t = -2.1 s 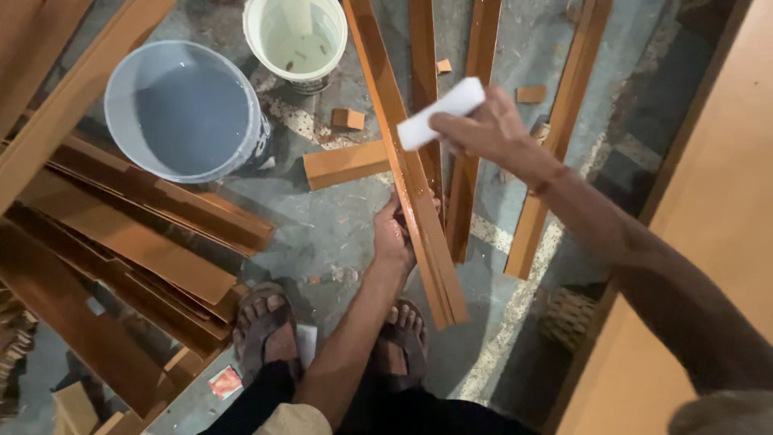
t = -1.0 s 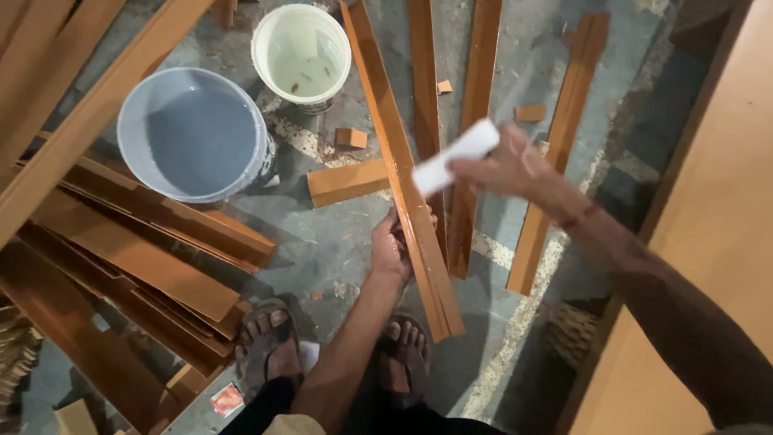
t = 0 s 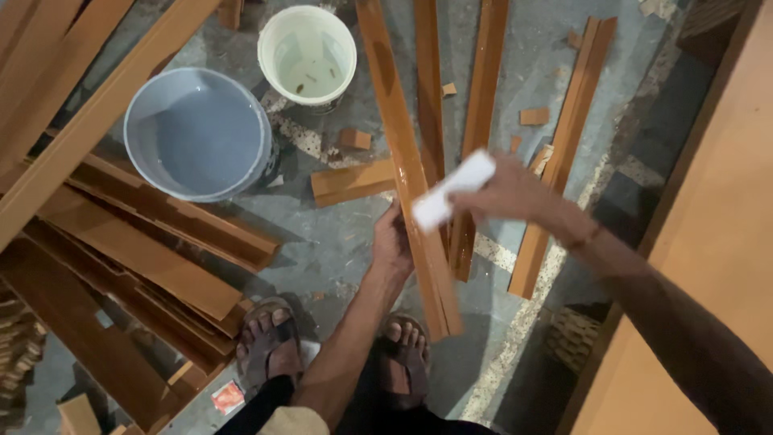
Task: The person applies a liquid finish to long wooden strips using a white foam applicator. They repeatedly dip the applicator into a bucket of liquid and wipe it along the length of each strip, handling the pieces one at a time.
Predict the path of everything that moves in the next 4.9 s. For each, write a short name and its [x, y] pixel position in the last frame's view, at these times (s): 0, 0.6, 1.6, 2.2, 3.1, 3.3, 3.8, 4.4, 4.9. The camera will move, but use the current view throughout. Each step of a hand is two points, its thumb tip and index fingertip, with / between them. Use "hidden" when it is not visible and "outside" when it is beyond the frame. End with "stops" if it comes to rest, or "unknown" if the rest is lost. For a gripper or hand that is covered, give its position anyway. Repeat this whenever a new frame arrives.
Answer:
white foam applicator: [454, 190] [432, 199] [444, 164] [441, 198] [178, 98] [198, 52] [378, 125] [433, 179] [459, 183]
long brown angled strip: [406, 163] [403, 160] [399, 153] [392, 149] [395, 132] [391, 133] [403, 105] [403, 129] [402, 132]
left hand: [396, 198]/[421, 194] [393, 198]/[413, 194] [380, 183]/[413, 184] [374, 186]/[407, 190] [395, 205]/[407, 193] [392, 198]/[408, 197] [407, 198]/[431, 206] [401, 196]/[418, 196] [395, 195]/[415, 197]
right hand: [454, 196]/[461, 180] [437, 197]/[436, 198] [438, 180]/[440, 172] [438, 216]/[437, 208] [180, 107]/[205, 96] [201, 57]/[208, 66] [381, 124]/[384, 136] [427, 192]/[442, 195] [459, 198]/[450, 194]

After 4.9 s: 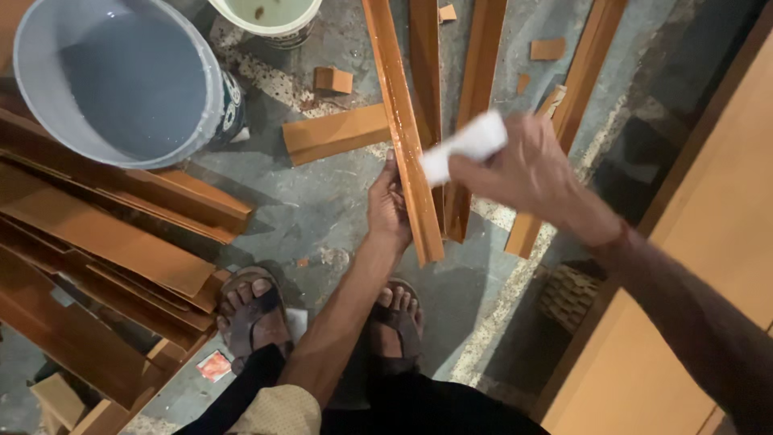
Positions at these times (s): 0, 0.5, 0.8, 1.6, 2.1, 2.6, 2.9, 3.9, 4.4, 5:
white foam applicator: [465, 146] [411, 84] [428, 155] [412, 67] [457, 148] [437, 133] [458, 244] [453, 245] [438, 190] [453, 193]
long brown angled strip: [394, 82] [388, 79] [390, 80] [379, 74] [384, 78] [386, 80] [388, 80] [384, 83] stops
left hand: [388, 157]/[411, 159] [389, 159]/[407, 167] [388, 157]/[407, 159] [380, 156]/[400, 158] [382, 154]/[405, 159] [385, 156]/[406, 160] [382, 154]/[405, 156] [379, 145]/[402, 145] stops
right hand: [465, 164]/[454, 159] [407, 99]/[432, 103] [433, 175]/[443, 169] [414, 78]/[435, 80] [461, 163]/[470, 143] [437, 134]/[438, 131] [461, 249]/[470, 246] [453, 258]/[470, 253] [433, 198]/[457, 203] [448, 205]/[454, 189]

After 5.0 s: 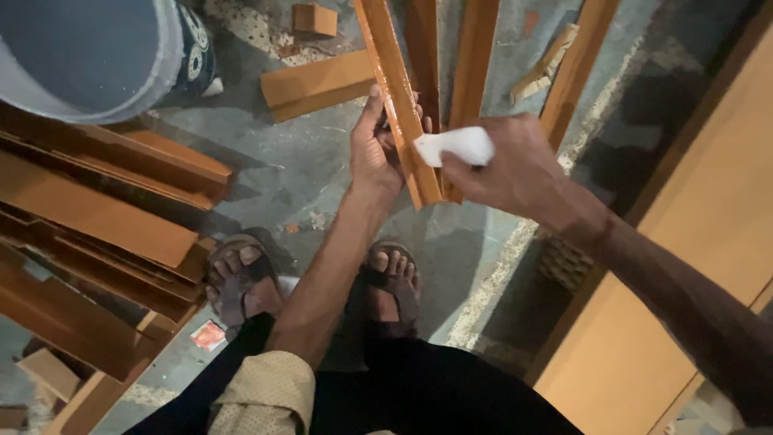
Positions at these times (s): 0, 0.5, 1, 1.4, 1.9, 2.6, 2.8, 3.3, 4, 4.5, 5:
white foam applicator: [454, 146] [477, 177] [477, 184] [428, 87] [444, 184] [451, 182] [431, 153] [441, 115] [450, 125] [460, 188] [448, 204]
right hand: [448, 159]/[455, 142] [472, 192]/[473, 175] [474, 201]/[477, 181] [421, 97]/[429, 95] [446, 199]/[449, 190] [449, 188]/[443, 169] [432, 166]/[428, 144] [440, 130]/[441, 133] [450, 138]/[455, 128] [460, 203]/[461, 193] [451, 219]/[452, 203]

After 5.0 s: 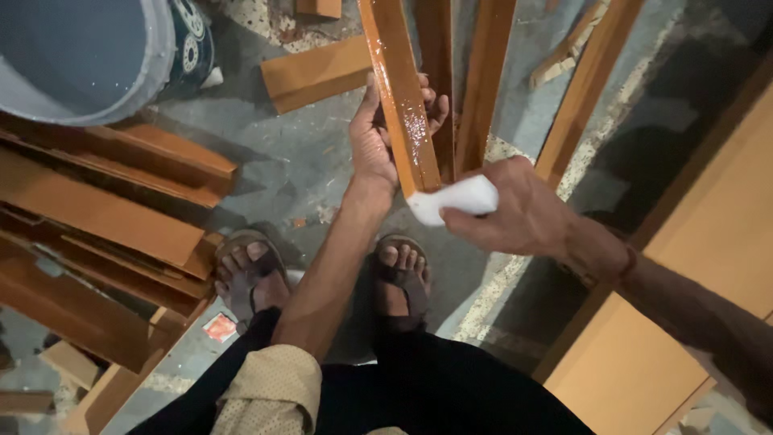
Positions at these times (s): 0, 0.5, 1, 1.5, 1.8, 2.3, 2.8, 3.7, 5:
white foam applicator: [453, 199] [465, 201] [468, 224] [437, 168] [450, 197] [456, 159] [465, 143] [449, 195] [472, 185]
long brown angled strip: [383, 19] [384, 21] [377, 25] [380, 29] [382, 26] [377, 26] [383, 30] [383, 27] outside
left hand: [365, 76]/[406, 76] [362, 78]/[404, 76] [357, 75]/[407, 74] [362, 79]/[400, 78] [368, 80]/[405, 83] [359, 80]/[404, 78] [364, 79]/[403, 77] [359, 82]/[404, 84] [367, 54]/[398, 61]
right hand: [456, 215]/[457, 198] [458, 207]/[457, 220] [464, 235]/[468, 236] [426, 179]/[451, 181] [444, 218]/[456, 214] [456, 176]/[461, 181] [458, 158]/[464, 148] [449, 212]/[450, 198] [470, 199]/[471, 193]

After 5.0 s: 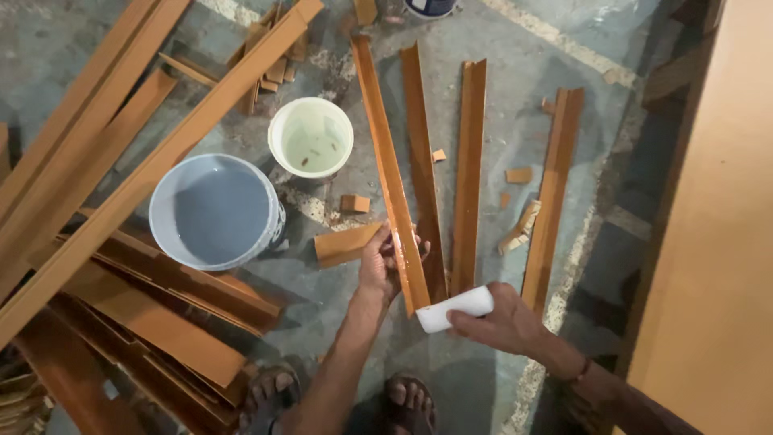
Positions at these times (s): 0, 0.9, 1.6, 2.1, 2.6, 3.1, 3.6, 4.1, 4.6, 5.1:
white foam applicator: [455, 309] [475, 303] [480, 302] [544, 265] [620, 245] [552, 184] [188, 173] [198, 173] [209, 128] [229, 143]
long brown angled strip: [552, 199] [552, 199] [552, 199] [552, 199] [563, 209] [539, 212] [530, 206] [442, 237] [437, 227] [354, 250]
left hand: [384, 221]/[404, 226] [390, 236]/[396, 237] [400, 248]/[394, 227] [409, 242]/[402, 231] [554, 367]/[539, 353] [539, 331]/[523, 322] [470, 324]/[476, 283] [397, 256]/[396, 230] [368, 235]/[354, 212] [233, 268]/[250, 234]
right hand: [453, 319]/[456, 317] [472, 314]/[470, 303] [479, 313]/[476, 303] [539, 274]/[538, 273] [614, 243]/[611, 243] [542, 187]/[540, 190] [192, 182]/[180, 153] [199, 176]/[219, 173] [207, 116]/[221, 128] [226, 139]/[235, 143]

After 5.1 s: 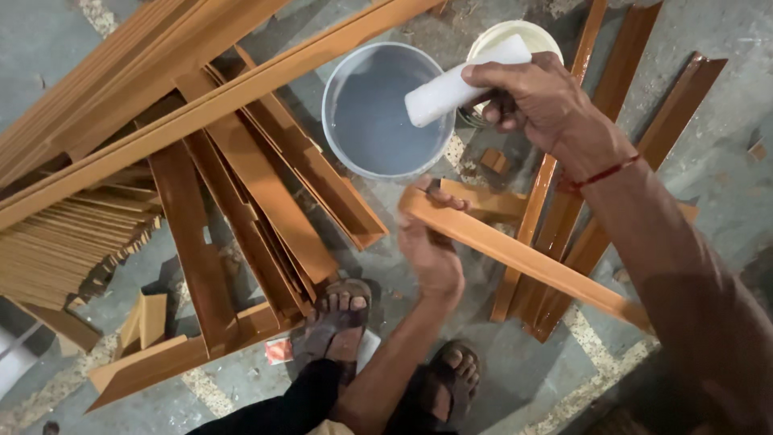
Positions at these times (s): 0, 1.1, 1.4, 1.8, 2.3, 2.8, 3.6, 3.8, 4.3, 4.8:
white foam applicator: [467, 80] [433, 172] [385, 228] [437, 253] [408, 98] [442, 71] [396, 186] [401, 213] [385, 197] [406, 218]
long brown angled strip: [531, 263] [458, 276] [445, 279] [436, 269] [458, 281] [458, 280] [465, 273] [458, 284] [457, 283] [464, 291]
left hand: [405, 215]/[428, 185] [318, 222]/[347, 178] [315, 224]/[344, 174] [313, 223]/[345, 177] [322, 234]/[346, 208] [328, 234]/[343, 209] [334, 225]/[348, 199] [337, 228]/[354, 198] [350, 226]/[369, 197] [362, 236]/[381, 204]
right hand: [472, 76]/[468, 81] [444, 181]/[438, 166] [382, 234]/[380, 201] [440, 262]/[448, 248] [395, 108]/[409, 89] [447, 63]/[442, 64] [417, 205]/[402, 190] [401, 219]/[401, 191] [386, 210]/[379, 175] [537, 252]/[405, 210]

